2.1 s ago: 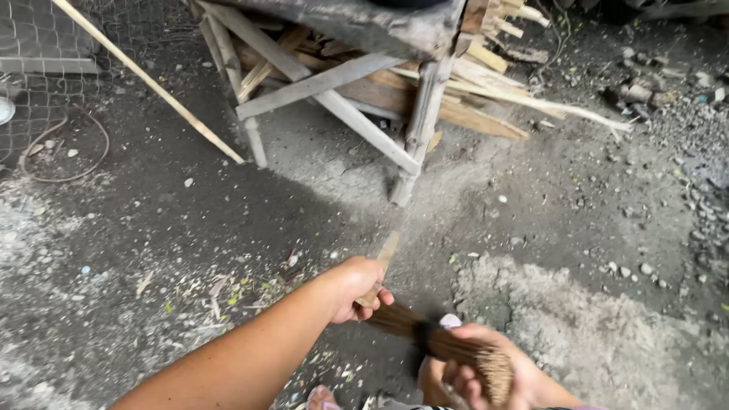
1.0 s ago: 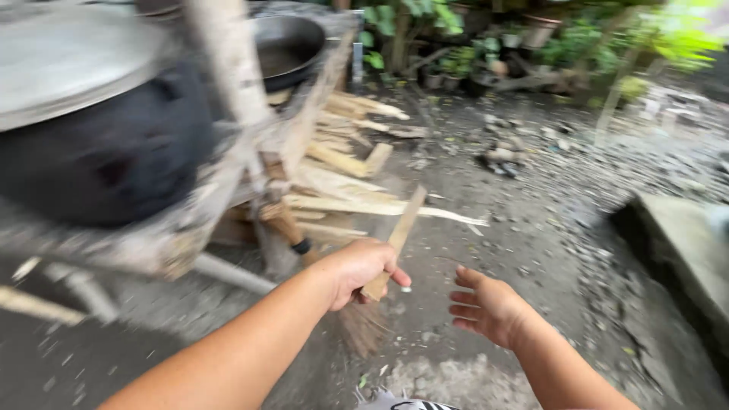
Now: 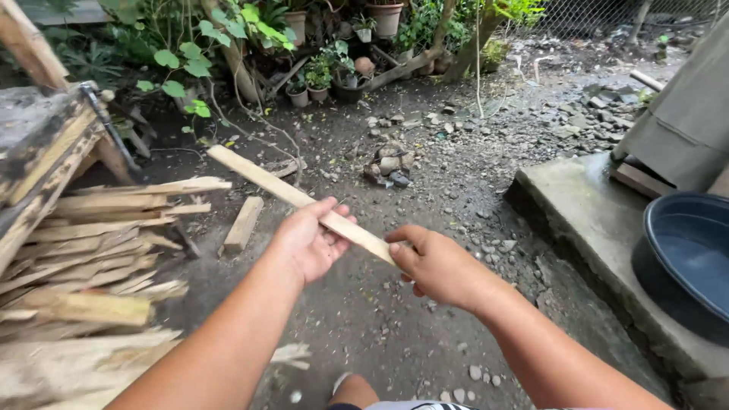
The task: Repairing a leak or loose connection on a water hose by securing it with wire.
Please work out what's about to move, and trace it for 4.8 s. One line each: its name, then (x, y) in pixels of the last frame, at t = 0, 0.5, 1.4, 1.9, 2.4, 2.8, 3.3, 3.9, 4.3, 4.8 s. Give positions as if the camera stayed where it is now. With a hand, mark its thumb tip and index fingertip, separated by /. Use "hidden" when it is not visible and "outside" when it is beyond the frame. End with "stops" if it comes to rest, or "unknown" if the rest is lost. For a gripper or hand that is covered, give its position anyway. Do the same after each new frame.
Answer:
short thin wooden slat: (308, 205) (343, 88) (118, 38) (50, 68) (57, 75) (41, 63) (38, 48) stops
small charred wood piece: hidden hidden (87, 85) (61, 97) (73, 131) (12, 109) outside hidden hidden hidden
left hand: (329, 200)/(337, 203) (356, 112)/(362, 122) (125, 89)/(124, 96) (80, 103)/(55, 113) (64, 132)/(69, 142) (11, 123)/(22, 119) outside outside outside outside
right hand: (389, 249)/(387, 245) (399, 132)/(402, 132) (167, 76)/(169, 75) (88, 108)/(87, 107) (97, 111)/(91, 110) (83, 102)/(83, 109) (57, 85)/(51, 88) outside outside outside

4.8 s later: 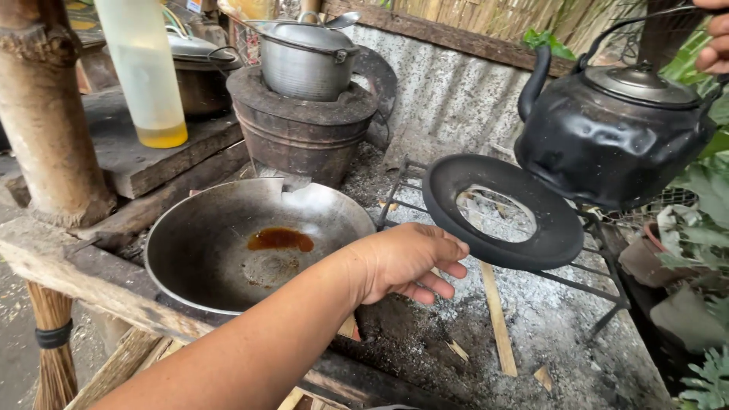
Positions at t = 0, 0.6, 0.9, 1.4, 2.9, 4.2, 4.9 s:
black kettle: (615, 137) (536, 173) (512, 168) (507, 182) stops
metal wok with chipped rim: (262, 245) (262, 245) (262, 245) (262, 245) (327, 203) (237, 236) (237, 236)
purple and yellow matchbox: hidden hidden hidden hidden (203, 221) (364, 261) (545, 215)
left hand: (464, 249)/(464, 252) (443, 243)/(425, 221) (366, 229)/(349, 215) (226, 252)/(200, 237) (204, 244)/(200, 226) (357, 233)/(376, 243) (538, 198)/(546, 204)
right hand: (682, 101)/(675, 96) (598, 51)/(604, 59) (545, 85)/(547, 90) (433, 158)/(446, 141) (463, 288)/(441, 285) (391, 266)/(384, 293) (554, 166)/(548, 164)

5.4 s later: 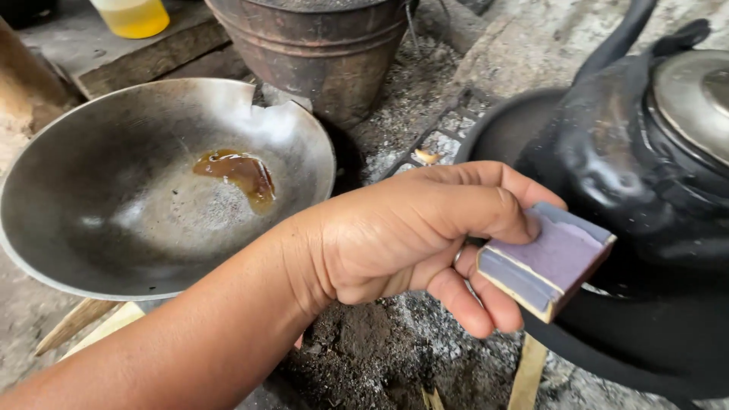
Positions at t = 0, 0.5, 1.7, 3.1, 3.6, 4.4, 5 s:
purple and yellow matchbox: (547, 260) (570, 295) outside outside outside hidden hidden
yellowish wooden board: (293, 364) (293, 364) (293, 364) (293, 364) (299, 389) outside outside
left hand: (523, 227)/(561, 227) (543, 264)/(587, 261) outside/(314, 385) outside outside outside outside

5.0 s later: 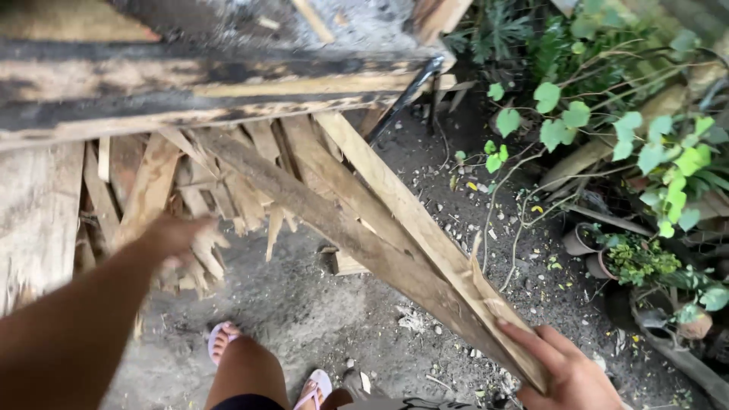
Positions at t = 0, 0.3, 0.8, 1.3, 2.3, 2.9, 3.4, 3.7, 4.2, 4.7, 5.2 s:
purple and yellow matchbox: hidden (355, 338) (376, 246) (295, 161) (254, 78) (240, 87) (229, 93) (213, 73) (256, 49) (229, 84) (139, 103)
narrow light wooden plank: (416, 222) (465, 266) outside (434, 19) outside stops
wide pale wooden plank: (347, 194) (405, 258) (335, 79) (192, 13) hidden (409, 74) (314, 62) (263, 27) (270, 66) (241, 11) outside
long dark brown wooden plank: (364, 245) (384, 295) (326, 122) (253, 80) outside (236, 41) (232, 40) (207, 5) (291, 6) (384, 26) (326, 8)
left hand: (214, 225)/(195, 240) (394, 327)/(386, 325) (418, 202)/(412, 216) (320, 114)/(317, 128) (293, 21)/(293, 45) (265, 55)/(268, 74) (251, 40)/(254, 64) (238, 19)/(243, 43) outside/(274, 19) (255, 42)/(255, 60) (167, 4)/(130, 11)
right hand: (525, 387)/(503, 322) outside/(570, 397) (520, 359)/(509, 280) (452, 227)/(444, 180) (305, 106)/(297, 49) (505, 169)/(496, 153) (306, 44)/(300, 59) outside (339, 38)/(326, 40) (416, 41)/(407, 34) outside

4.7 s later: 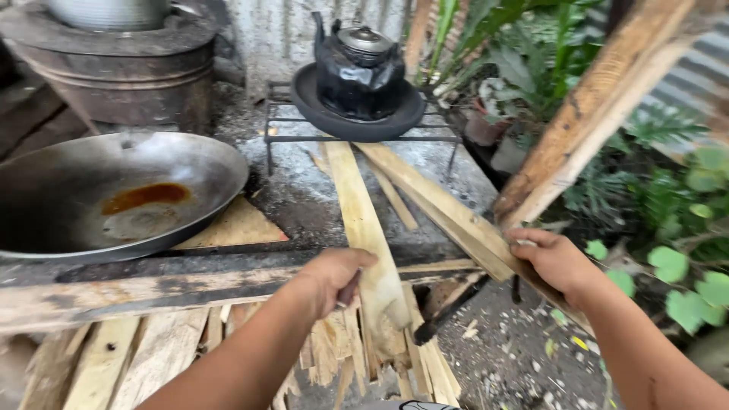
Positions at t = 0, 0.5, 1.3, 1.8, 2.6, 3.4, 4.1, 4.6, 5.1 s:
purple and yellow matchbox: (347, 290) (282, 324) outside hidden hidden hidden hidden hidden hidden
wide pale wooden plank: (367, 245) (321, 222) (313, 335) stops
long dark brown wooden plank: (484, 233) (431, 211) hidden hidden hidden hidden hidden hidden hidden
left hand: (373, 258)/(370, 271) (317, 238)/(292, 238) outside/(25, 401) unknown
right hand: (517, 250)/(507, 240) (408, 183)/(413, 168) (76, 408)/(52, 364) unknown

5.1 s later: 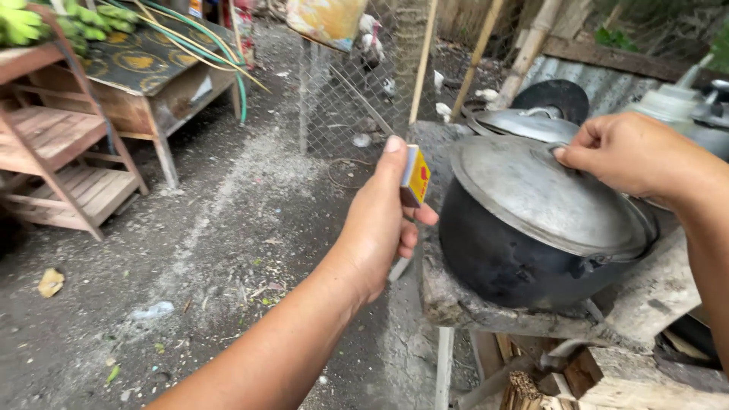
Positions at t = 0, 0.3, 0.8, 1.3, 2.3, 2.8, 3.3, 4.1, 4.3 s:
purple and yellow matchbox: (415, 175) (386, 210) (279, 293) (343, 362) outside hidden hidden hidden outside
large aluminium pot lid: (547, 194) (575, 155) (575, 155) (575, 155) (575, 155) (575, 155) hidden hidden hidden
left hand: (392, 144)/(425, 183) (401, 188)/(388, 210) (279, 293)/(278, 263) (340, 365)/(347, 339) outside unknown
right hand: (561, 157)/(584, 163) (563, 156)/(596, 137) (340, 302)/(345, 308) (403, 374)/(402, 369) outside unknown

